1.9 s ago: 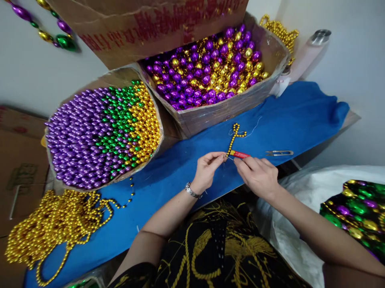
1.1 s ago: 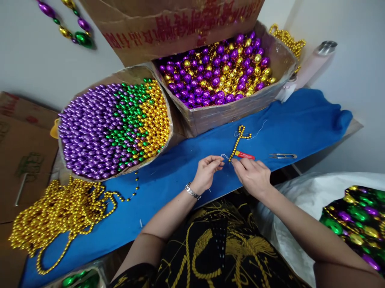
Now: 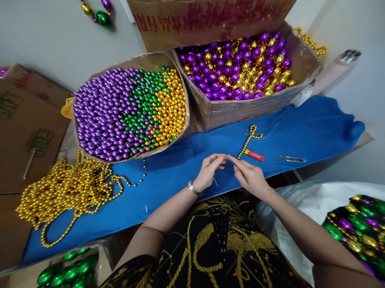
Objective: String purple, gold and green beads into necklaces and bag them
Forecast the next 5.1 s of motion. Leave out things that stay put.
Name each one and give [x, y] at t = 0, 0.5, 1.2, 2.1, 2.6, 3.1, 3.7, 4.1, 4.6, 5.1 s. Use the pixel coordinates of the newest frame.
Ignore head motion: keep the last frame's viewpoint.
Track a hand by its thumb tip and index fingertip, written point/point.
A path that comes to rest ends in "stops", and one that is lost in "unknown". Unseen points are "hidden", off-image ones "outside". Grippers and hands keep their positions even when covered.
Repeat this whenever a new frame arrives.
long beading needle: [215, 182] [242, 169] [281, 101] [223, 111] [194, 117] [187, 140] [165, 140] [167, 141] [188, 145] [220, 129]
small green bead: hidden hidden hidden hidden hidden [153, 126] [136, 125] [135, 125] [168, 131] [229, 135]
left hand: [225, 157]/[228, 157] [227, 160]/[225, 161] [231, 145]/[230, 147] [212, 150]/[215, 152] [155, 129]/[160, 130] [151, 124]/[155, 123] [133, 124]/[133, 123] [132, 122]/[134, 124] [160, 129]/[164, 126] [219, 72]/[220, 71]
right hand: [236, 168]/[227, 156] [237, 164]/[233, 149] [294, 70]/[276, 76] unknown

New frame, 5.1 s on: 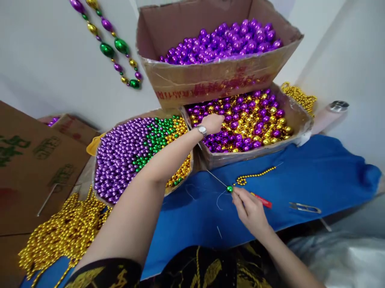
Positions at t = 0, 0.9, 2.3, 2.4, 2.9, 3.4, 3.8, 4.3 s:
long beading needle: [221, 181] [221, 174] [196, 198] [196, 199] [198, 204] [193, 205] [191, 190] [193, 185]
small green bead: [230, 189] [233, 184] [204, 202] [205, 202] [203, 208] [196, 209] [202, 203] [204, 200]
gold oval bead: hidden [196, 161] [171, 198] [172, 200] [170, 207] [171, 209] [197, 196] [199, 193]
left hand: [220, 124]/[221, 122] [198, 166]/[196, 154] [174, 207]/[173, 189] [176, 210]/[173, 192] [173, 215]/[173, 197] [176, 218]/[174, 201] [159, 190]/[163, 182] [155, 170]/[159, 171]
right hand: [235, 195]/[228, 192] [239, 192]/[234, 187] [209, 209]/[205, 204] [210, 209]/[205, 205] [207, 214]/[205, 211] [199, 215]/[197, 211] [203, 208]/[203, 209] [206, 206]/[205, 206]

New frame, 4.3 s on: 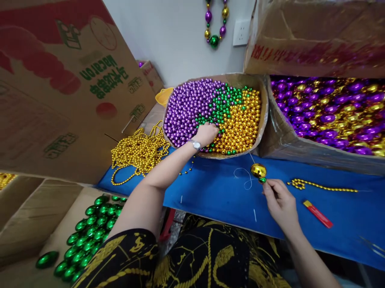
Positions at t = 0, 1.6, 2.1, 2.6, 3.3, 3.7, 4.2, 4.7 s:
long beading needle: [254, 161] [250, 182] hidden hidden [210, 180] [220, 175] [220, 180] [223, 182]
small green bead: [262, 179] [247, 178] hidden hidden hidden hidden hidden hidden
gold oval bead: [259, 170] [236, 176] hidden hidden hidden [215, 198] [218, 197] [221, 198]
small purple bead: hidden [230, 165] hidden hidden hidden [232, 195] [235, 195] [240, 197]
large green oval bead: hidden hidden hidden [137, 222] [185, 167] [191, 170] [187, 176] [189, 174]
left hand: [213, 132]/[215, 135] [229, 165]/[229, 161] [219, 183]/[224, 181] [141, 217]/[136, 215] [179, 167]/[184, 157] [186, 170]/[192, 156] [182, 172]/[193, 164] [186, 169]/[192, 163]
right hand: [264, 186]/[261, 185] [251, 185]/[248, 180] [234, 184]/[231, 175] unknown

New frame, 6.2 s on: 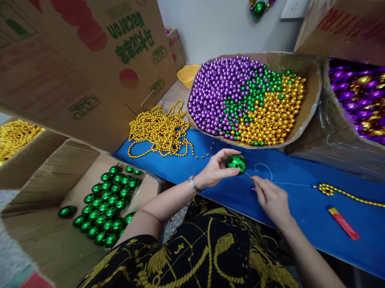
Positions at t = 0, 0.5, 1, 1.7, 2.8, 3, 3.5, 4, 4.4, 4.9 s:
long beading needle: [249, 176] [267, 177] [269, 167] [271, 154] [274, 154] [280, 156] [280, 154] [277, 151] [272, 154] [287, 155]
gold oval bead: hidden [258, 185] [316, 172] stops
small purple bead: [253, 190] [253, 185] [294, 171] stops
large green oval bead: [235, 165] [256, 167] [263, 168] [272, 168] [275, 170] [280, 173] [279, 170] [275, 167] [273, 168] [281, 174]
small gold bead: hidden hidden hidden hidden hidden hidden hidden [274, 133] [278, 141] hidden
left hand: [240, 172]/[239, 154] [251, 169]/[254, 148] [235, 134]/[236, 137] [233, 138]/[233, 139] [271, 142]/[272, 144] [249, 141]/[250, 144] [283, 133]/[285, 130] [276, 128]/[275, 130] [280, 140]/[281, 140] [337, 164]/[338, 165]
right hand: [255, 184]/[249, 178] [267, 179]/[263, 183] unknown

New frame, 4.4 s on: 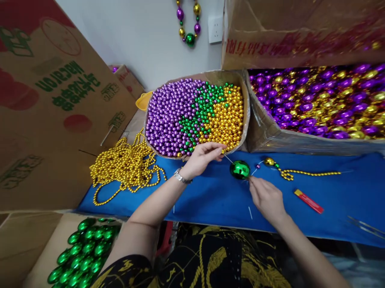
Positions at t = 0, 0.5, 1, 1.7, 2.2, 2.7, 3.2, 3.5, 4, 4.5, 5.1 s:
long beading needle: [229, 160] [240, 158] [253, 155] [251, 158] [249, 160] [245, 151] [243, 153] [243, 154] [242, 153] [243, 153] [264, 152]
large green oval bead: [239, 170] [245, 174] [261, 167] [261, 167] [261, 167] [261, 167] [261, 167] [261, 167] [261, 167] [261, 167] [262, 172]
small gold bead: [222, 151] hidden hidden hidden hidden [256, 176] [256, 178] hidden hidden hidden hidden
purple oval bead: hidden hidden hidden [235, 132] [237, 142] [253, 160] [251, 161] [251, 163] [249, 161] [251, 162] [272, 162]
small green bead: hidden hidden hidden hidden hidden hidden hidden hidden [230, 136] [233, 137] [264, 133]
left hand: [222, 151]/[225, 149] [261, 163]/[263, 163] [266, 113]/[269, 110] [236, 131]/[236, 125] [244, 147]/[238, 137] [216, 130]/[217, 130] [207, 129]/[210, 129] [212, 129]/[214, 128] [230, 134]/[231, 134] [238, 139]/[230, 136] [268, 131]/[261, 130]
right hand: [248, 184]/[243, 180] [258, 176]/[252, 166] [265, 170]/[257, 164] [263, 173]/[256, 169] [257, 172]/[251, 168] [260, 172]/[255, 169] [258, 173]/[254, 170] [259, 173]/[254, 171] [258, 172]/[252, 169] [260, 173]/[254, 169] [281, 174]/[273, 169]

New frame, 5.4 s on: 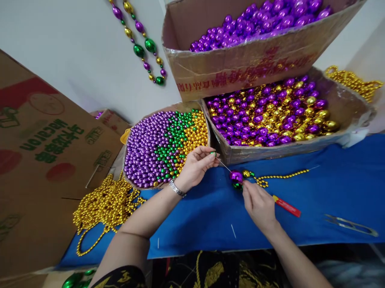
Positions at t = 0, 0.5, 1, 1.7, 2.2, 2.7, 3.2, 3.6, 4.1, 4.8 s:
long beading needle: [227, 168] [231, 164] [238, 167] [219, 162] [214, 169] [212, 174] [207, 176] [206, 176] [204, 176] [223, 189]
purple oval bead: [236, 177] [241, 179] [249, 180] [233, 175] [228, 179] [222, 183] [217, 184] [214, 184] [213, 185] [220, 184]
small green bead: [214, 154] [236, 172] [243, 174] [226, 168] [220, 173] [215, 178] [211, 179] [208, 179] [207, 180] [217, 178]
gold oval bead: hidden hidden hidden [199, 155] [193, 162] [196, 171] [191, 172] [189, 172] [188, 174] [214, 170]
left hand: [216, 154]/[213, 151] [236, 143]/[240, 137] [252, 131]/[260, 132] [197, 157]/[203, 146] [190, 162]/[197, 155] [198, 174]/[199, 163] [191, 171]/[194, 165] [190, 175]/[192, 165] [188, 174]/[191, 166] [176, 156]/[179, 152]
right hand: [244, 188]/[239, 183] [245, 186]/[241, 191] [254, 186]/[248, 191] [240, 186]/[236, 182] [236, 188]/[232, 183] [229, 190]/[226, 186] [223, 192]/[221, 189] [221, 193]/[219, 190] [221, 194]/[218, 191] [220, 192]/[222, 191]

